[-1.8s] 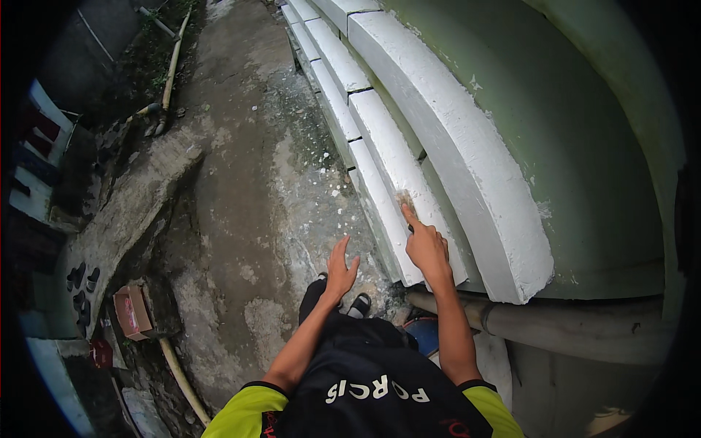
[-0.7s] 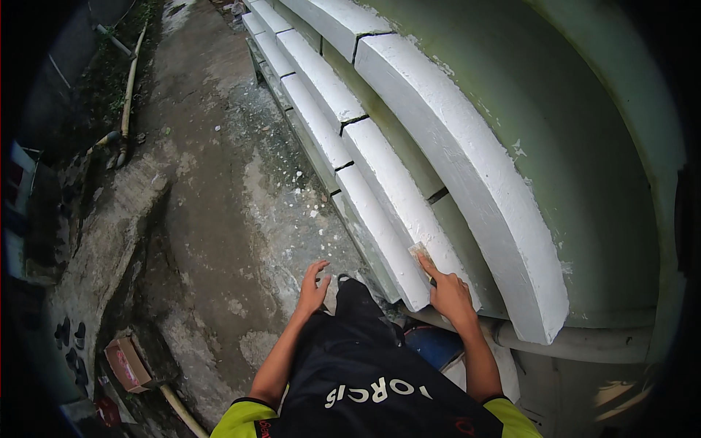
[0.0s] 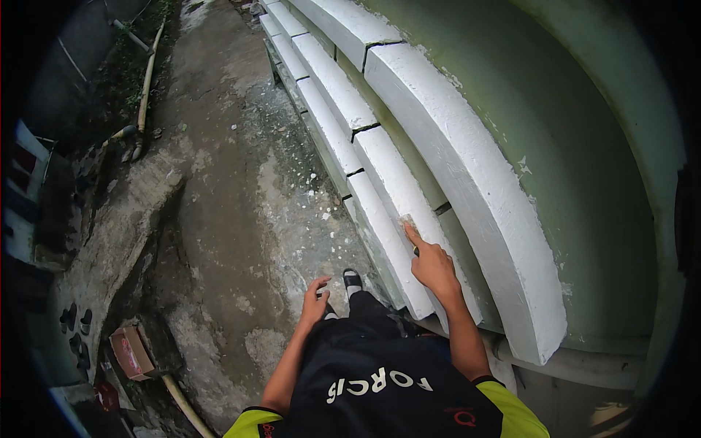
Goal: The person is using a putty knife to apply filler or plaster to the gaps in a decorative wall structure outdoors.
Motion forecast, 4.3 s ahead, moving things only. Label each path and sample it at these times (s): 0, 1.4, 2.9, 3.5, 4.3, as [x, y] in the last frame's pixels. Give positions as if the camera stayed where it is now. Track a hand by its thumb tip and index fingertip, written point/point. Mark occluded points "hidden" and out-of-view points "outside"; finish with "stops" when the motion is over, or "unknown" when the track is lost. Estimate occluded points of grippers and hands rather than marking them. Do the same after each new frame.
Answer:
putty knife with black and yellow handle: [413, 237] [400, 209] [380, 174] [378, 174] [370, 156]
left hand: [325, 294]/[325, 280] [306, 288]/[303, 276] [316, 284]/[314, 272] [350, 274]/[354, 260] [336, 282]/[337, 269]
right hand: [415, 259]/[408, 227] [398, 219]/[396, 199] [376, 188]/[378, 170] [374, 185]/[376, 168] [367, 167]/[369, 152]

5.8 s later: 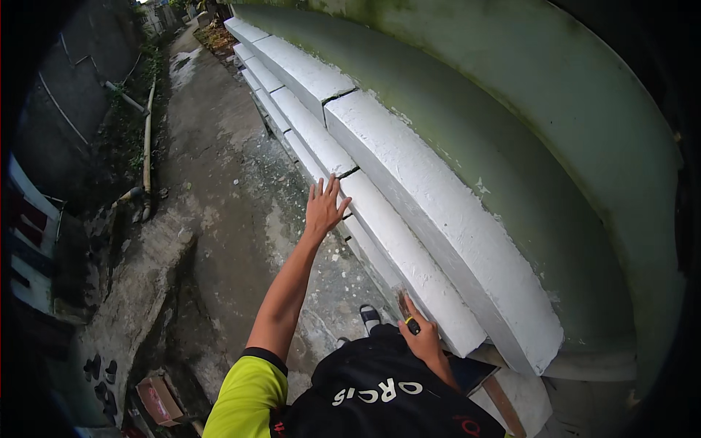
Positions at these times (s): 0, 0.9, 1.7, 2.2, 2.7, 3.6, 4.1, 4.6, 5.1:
putty knife with black and yellow handle: [407, 314] [465, 325] [473, 336] [472, 331] [468, 325] [437, 304] [431, 295] [422, 272] [417, 264]
left hand: [352, 202]/[339, 182] [398, 260]/[391, 231] [448, 321]/[443, 288] [452, 367]/[456, 348] [410, 292]/[410, 268] [355, 318]/[360, 307] [362, 319]/[367, 310] [363, 320]/[369, 313] [357, 318]/[363, 310]
right hand: [400, 325]/[407, 299] [452, 327]/[464, 316] [462, 335]/[479, 319] [459, 333]/[477, 311] [464, 338]/[476, 311] [433, 314]/[430, 289] [426, 309]/[428, 284] [419, 293]/[422, 269] [411, 281]/[413, 256]

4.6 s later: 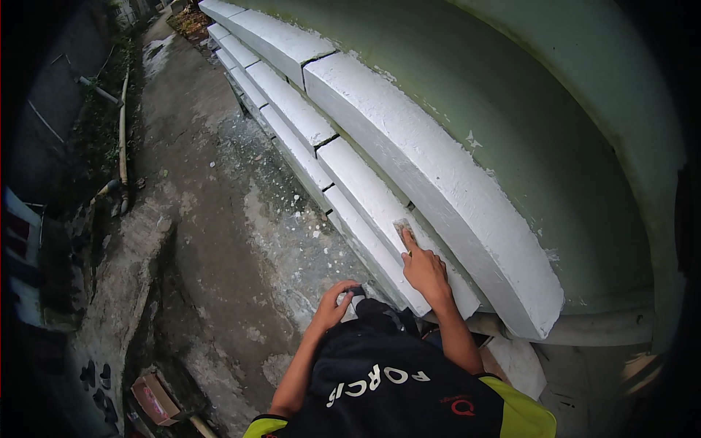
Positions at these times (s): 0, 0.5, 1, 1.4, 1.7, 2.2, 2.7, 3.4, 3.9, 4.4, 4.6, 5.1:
putty knife with black and yellow handle: [409, 240] [403, 231] [385, 224] [361, 187] [352, 171] [369, 188] [456, 319] [477, 348] [463, 335] [432, 326] [435, 318] [426, 328]
left hand: [350, 294]/[356, 286] [344, 292]/[349, 283] [335, 295]/[339, 285] [326, 298]/[330, 288] [307, 304]/[309, 293] [309, 310]/[308, 298] [384, 249]/[379, 221] [436, 293]/[434, 259] [427, 288]/[433, 258] [380, 265]/[379, 262] [382, 252]/[393, 253] [385, 252]/[390, 252]
right hand: [406, 261]/[408, 237] [398, 250]/[398, 223] [383, 238]/[381, 213] [360, 203]/[358, 179] [351, 185]/[350, 164] [369, 205]/[367, 183] [450, 330]/[454, 308] [470, 365]/[476, 337] [459, 351]/[462, 320] [433, 346]/[425, 307] [433, 339]/[426, 303] [425, 341]/[424, 317]

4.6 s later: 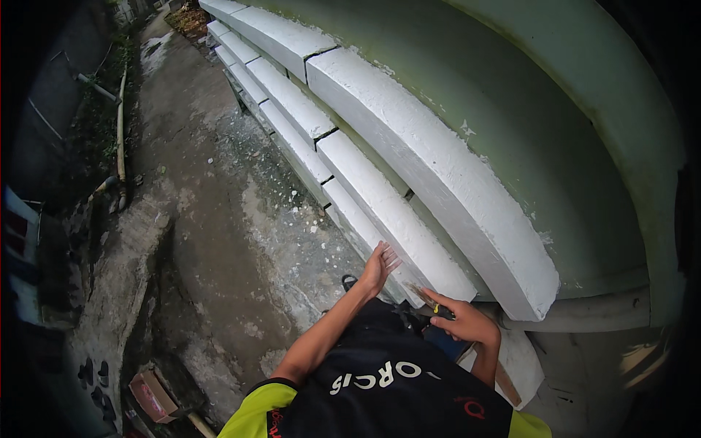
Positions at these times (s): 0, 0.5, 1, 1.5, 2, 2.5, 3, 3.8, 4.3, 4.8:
putty knife with black and yellow handle: [434, 306] [425, 318] [429, 331] [439, 325] [434, 308] [431, 304] [428, 298] [429, 311] [430, 304] [414, 286]
left hand: [380, 242]/[391, 244] [382, 243]/[388, 243] [383, 239]/[389, 239] [382, 239]/[386, 238] [365, 296]/[366, 293] [331, 317]/[334, 312] [304, 322]/[306, 318] [428, 296]/[422, 301] [367, 297]/[370, 303] [314, 310]/[320, 321]
right hand: [432, 326]/[424, 291] [423, 331]/[422, 307] [423, 343]/[429, 323] [431, 330]/[440, 315] [431, 315]/[435, 308] [425, 308]/[428, 303] [420, 306]/[422, 301] [435, 321]/[435, 311] [436, 312]/[436, 309] [425, 298]/[423, 295]

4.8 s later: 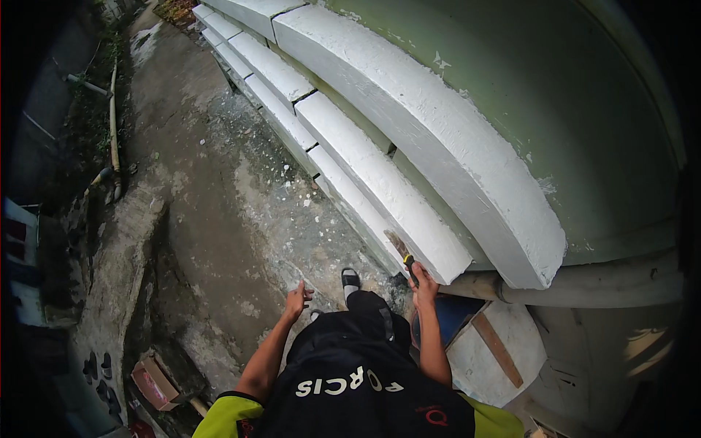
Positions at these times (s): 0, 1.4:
right hand: [417, 268]/[416, 265] [404, 261]/[402, 259]

